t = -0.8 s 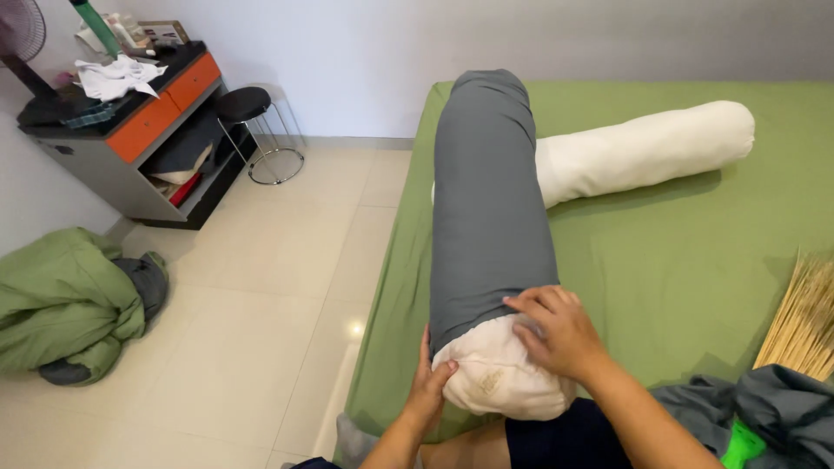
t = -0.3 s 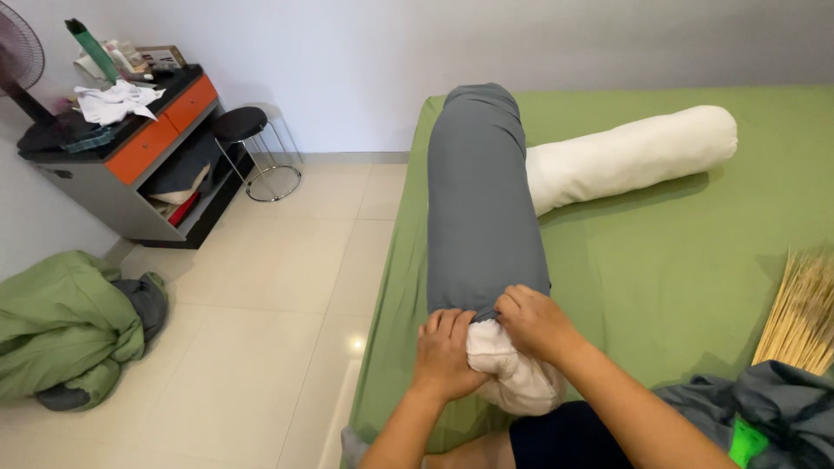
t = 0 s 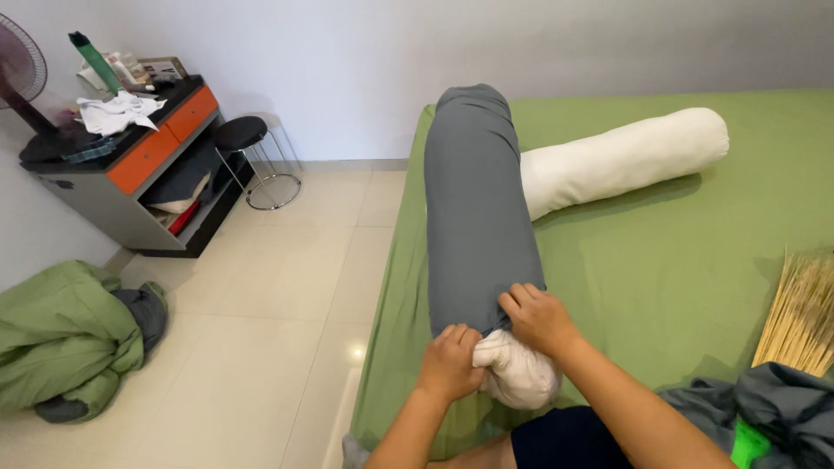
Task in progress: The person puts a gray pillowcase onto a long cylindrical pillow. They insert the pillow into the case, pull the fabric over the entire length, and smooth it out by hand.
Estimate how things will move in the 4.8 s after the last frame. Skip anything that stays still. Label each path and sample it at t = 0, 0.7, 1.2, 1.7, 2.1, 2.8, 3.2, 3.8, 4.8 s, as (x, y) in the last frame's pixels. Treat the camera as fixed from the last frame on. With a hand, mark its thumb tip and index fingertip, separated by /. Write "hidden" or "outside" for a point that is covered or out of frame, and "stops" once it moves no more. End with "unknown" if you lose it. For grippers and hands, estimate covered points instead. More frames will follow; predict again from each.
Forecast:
gray pillowcase: (480, 219) (467, 213) (459, 206) (455, 220) (423, 249) (367, 305) (319, 361) (297, 413) (311, 377)
long cream bolster pillow: (483, 250) (479, 252) (484, 246) (476, 251) (451, 267) (397, 318) (328, 429) outside (296, 441)
left hand: (476, 358)/(475, 341) (507, 344)/(510, 290) (519, 316)/(486, 270) (474, 312)/(468, 280) (459, 314)/(466, 277) (405, 369)/(406, 393) outside (286, 453)/(284, 441) (181, 410)/(174, 392)
right hand: (513, 313)/(507, 300) (536, 294)/(528, 287) (575, 301)/(582, 296) (585, 281)/(578, 273) (490, 363)/(496, 305) (441, 337)/(434, 293) (376, 377)/(370, 364) (346, 460)/(340, 454) (323, 422)/(325, 376)

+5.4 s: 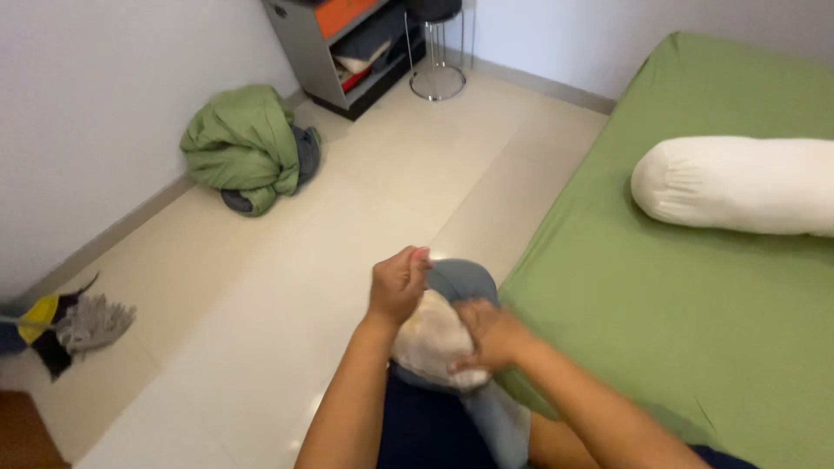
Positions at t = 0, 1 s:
gray pillowcase: (459, 283) (648, 320)
long cream bolster pillow: (439, 328) (636, 317)
left hand: (424, 254)/(430, 266) (405, 244)/(380, 231)
right hand: (452, 368)/(452, 308) outside

